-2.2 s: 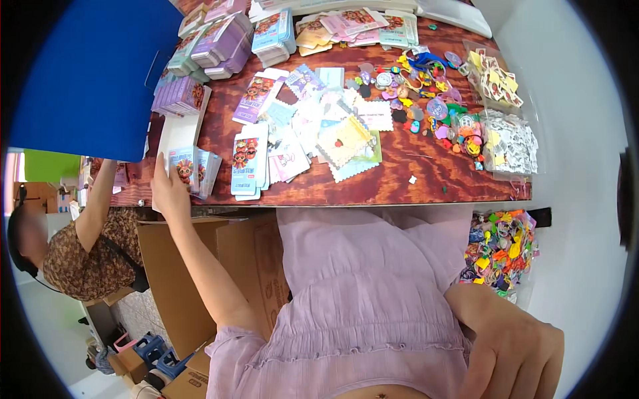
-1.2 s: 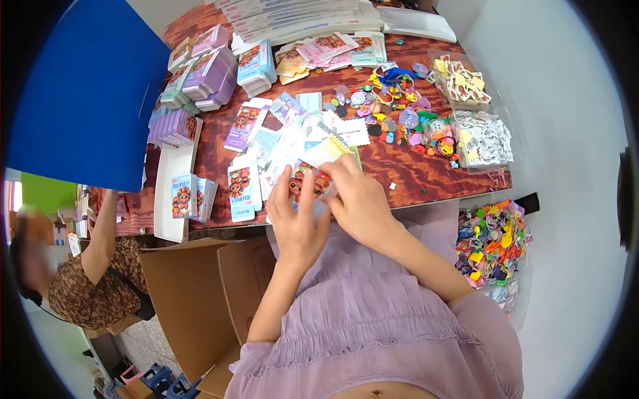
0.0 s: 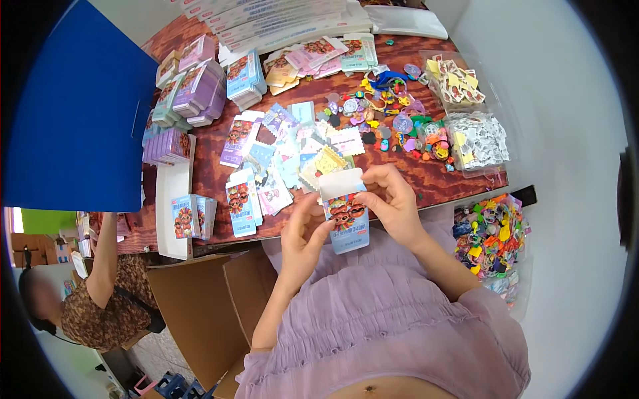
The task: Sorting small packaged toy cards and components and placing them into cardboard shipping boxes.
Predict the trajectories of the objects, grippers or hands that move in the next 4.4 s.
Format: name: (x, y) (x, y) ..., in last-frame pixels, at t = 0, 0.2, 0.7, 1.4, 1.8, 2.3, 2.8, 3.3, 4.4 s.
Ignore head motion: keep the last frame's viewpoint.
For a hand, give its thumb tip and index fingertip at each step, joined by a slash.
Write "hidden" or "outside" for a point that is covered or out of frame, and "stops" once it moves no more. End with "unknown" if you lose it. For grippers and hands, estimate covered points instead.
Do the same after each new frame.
light blue toy card box: (346, 214) (353, 215) (367, 203) (360, 214) (359, 217) (348, 218) (290, 195) (298, 201) (326, 181)
yellow scalloped cloth packet: (324, 166) (324, 166) (324, 166) (324, 166) (324, 166) (324, 166) (319, 172) (336, 138) (330, 169)
left hand: (332, 225)/(325, 198) (334, 222)/(333, 196) (354, 203)/(344, 168) (345, 211)/(338, 167) (341, 216)/(337, 168) (335, 216)/(335, 181) (311, 212)/(282, 182) (305, 216)/(274, 185) (333, 199)/(310, 165)
right hand: (360, 195)/(356, 184) (369, 198)/(371, 191) (386, 179)/(380, 174) (378, 191)/(372, 184) (373, 181)/(373, 182) (365, 201)/(358, 193) (325, 177)/(327, 156) (350, 140)/(349, 143) (378, 124)/(382, 122)

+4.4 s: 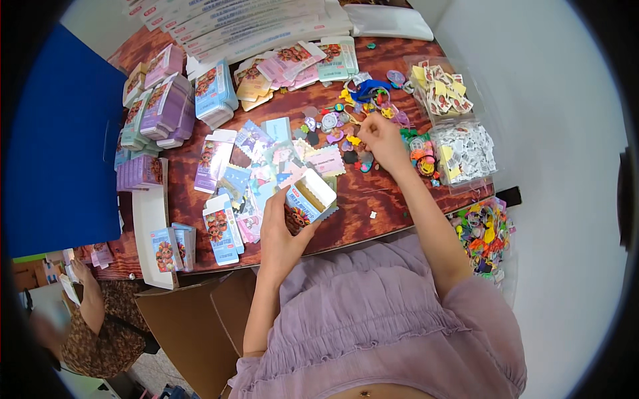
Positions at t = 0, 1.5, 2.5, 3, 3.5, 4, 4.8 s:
light blue toy card box: (307, 201) (310, 216) (310, 204) (332, 199) (338, 200) (331, 203) (334, 206)
yellow scalloped cloth packet: (310, 192) (317, 206) (333, 196) (340, 191) (345, 192) (338, 195) (338, 190)
pale yellow elastic band: (354, 120) (332, 190) hidden hidden hidden hidden hidden
small yellow-backed sticker: hidden hidden hidden hidden (465, 152) (461, 148) (344, 195)
left hand: (315, 222)/(288, 188) (319, 236)/(300, 199) (321, 223)/(299, 186) (338, 220)/(321, 180) (342, 221)/(328, 181) (333, 223)/(317, 184) (340, 220)/(323, 186)
right hand: (359, 135)/(363, 133) (350, 185)/(353, 185) (342, 202)/(333, 194) (452, 156)/(457, 153) (463, 151)/(464, 146) (463, 151)/(467, 153) (350, 198)/(346, 186)

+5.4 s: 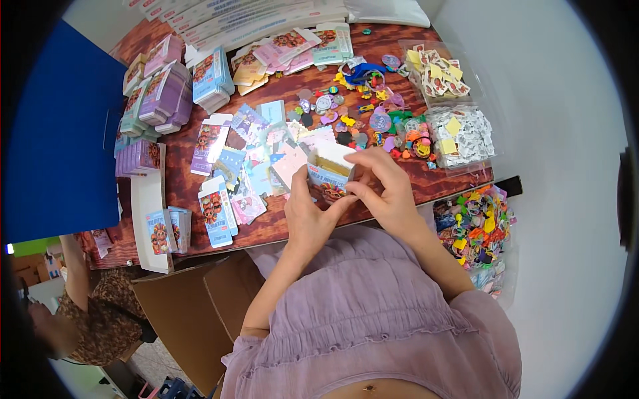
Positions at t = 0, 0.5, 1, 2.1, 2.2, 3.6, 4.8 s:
light blue toy card box: (329, 179) (357, 202) (350, 203) (337, 198) (332, 195) (152, 231) (152, 231)
light blue toy card box: (214, 213) (214, 213) (214, 213) (214, 213) (214, 213) (214, 200) (214, 209)
left hand: (349, 196)/(311, 166) (342, 210)/(338, 176) (338, 210)/(324, 173) (339, 211)/(325, 175) (343, 208)/(323, 168) (234, 210)/(195, 195) (223, 210)/(188, 189)
right hand: (352, 187)/(347, 160) (373, 175)/(366, 165) (358, 183)/(354, 178) (352, 191)/(347, 179) (351, 187)/(347, 175) (328, 205)/(322, 206) (250, 208)/(246, 197)

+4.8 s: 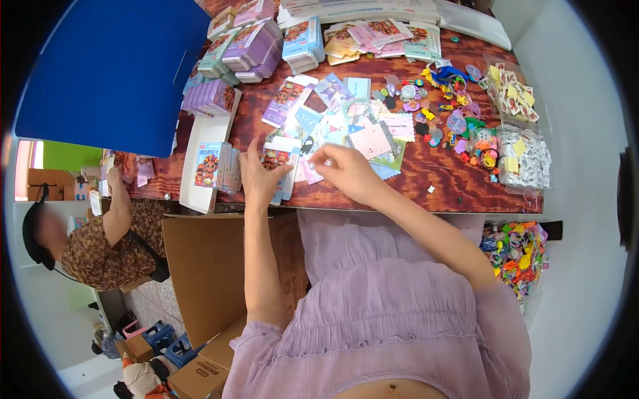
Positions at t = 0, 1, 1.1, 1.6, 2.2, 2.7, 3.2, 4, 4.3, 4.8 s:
light blue toy card box: (277, 165) (361, 191) (373, 196) (387, 198) (385, 209) (386, 220) (376, 222) (363, 189) (324, 171) (334, 171)
left hand: (285, 168)/(255, 139) (378, 214)/(376, 190) (386, 211)/(386, 191) (385, 189)/(395, 191) (369, 207)/(368, 183) (374, 216)/(370, 175) (366, 216)/(375, 181) (357, 200)/(350, 154) (345, 196)/(316, 150) (336, 189)/(314, 154)
right hand: (317, 170)/(315, 159) (373, 196)/(377, 196) (392, 193)/(387, 190) (406, 174)/(399, 175) (404, 191)/(400, 168) (398, 189)/(398, 189) (393, 203)/(389, 193) (391, 171)/(388, 165) (372, 152)/(375, 132) (373, 148)/(387, 124)

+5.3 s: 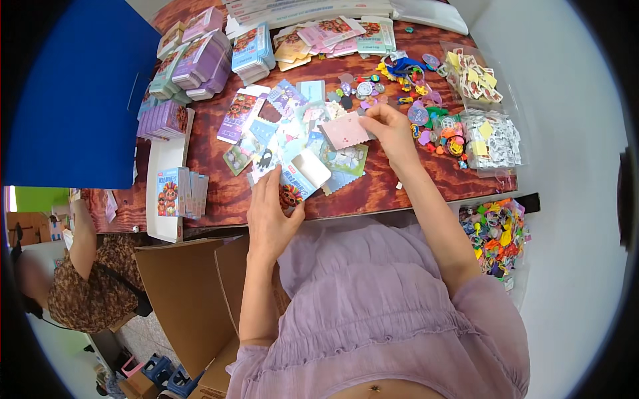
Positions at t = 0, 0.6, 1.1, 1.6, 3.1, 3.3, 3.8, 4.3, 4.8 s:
light blue toy card box: (299, 183) (331, 187) (340, 181) (345, 178) (359, 181) (371, 180) (378, 172) (374, 166) (375, 166)
small yellow-backed sticker: (485, 130) (485, 130) (485, 130) (485, 130) (485, 130) (485, 130) (480, 131) (493, 134) (496, 152)
left hand: (297, 203)/(276, 167) (332, 205)/(321, 163) (336, 202)/(323, 161) (341, 200)/(327, 156) (365, 201)/(352, 159) (373, 199)/(363, 157) (382, 193)/(371, 150) (378, 189)/(366, 145) (379, 192)/(368, 145)
right hand: (359, 121)/(364, 120) (342, 174)/(338, 168) (413, 116)/(419, 106) (421, 80)/(424, 82) (380, 183)/(383, 169) (386, 196)/(390, 160) (480, 130)/(487, 128) (493, 133)/(492, 130) (496, 151)/(500, 151)

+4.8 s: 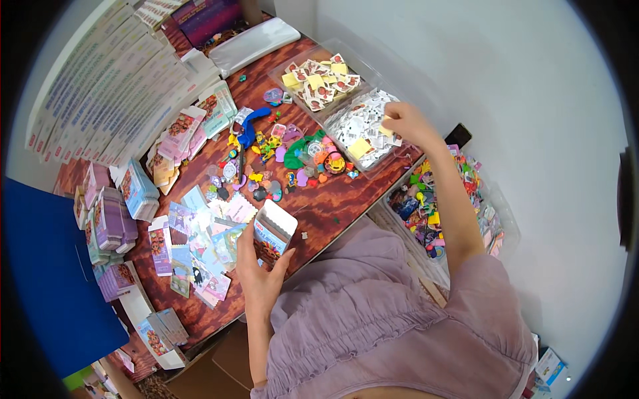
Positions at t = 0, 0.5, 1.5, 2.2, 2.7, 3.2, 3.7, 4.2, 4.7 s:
light blue toy card box: (272, 234) (266, 237) (273, 233) (284, 233) (284, 235) (283, 239) (288, 255) (293, 269) (302, 272)
small yellow-backed sticker: (386, 127) (357, 125) (372, 116) (364, 129) (378, 121) (289, 227) (283, 234) hidden hidden
left hand: (290, 251)/(254, 222) (285, 252)/(248, 225) (288, 250)/(252, 221) (298, 252)/(262, 220) (299, 253)/(264, 222) (298, 246)/(260, 227) (297, 264)/(258, 248) (293, 272)/(271, 252) (299, 278)/(271, 251)
right hand: (386, 126)/(389, 123) (364, 129)/(366, 122) (370, 115)/(372, 113) (361, 130)/(362, 124) (381, 119)/(380, 115) (293, 223)/(289, 211) (294, 236)/(282, 228) (303, 247)/(285, 233) (299, 247)/(298, 246)

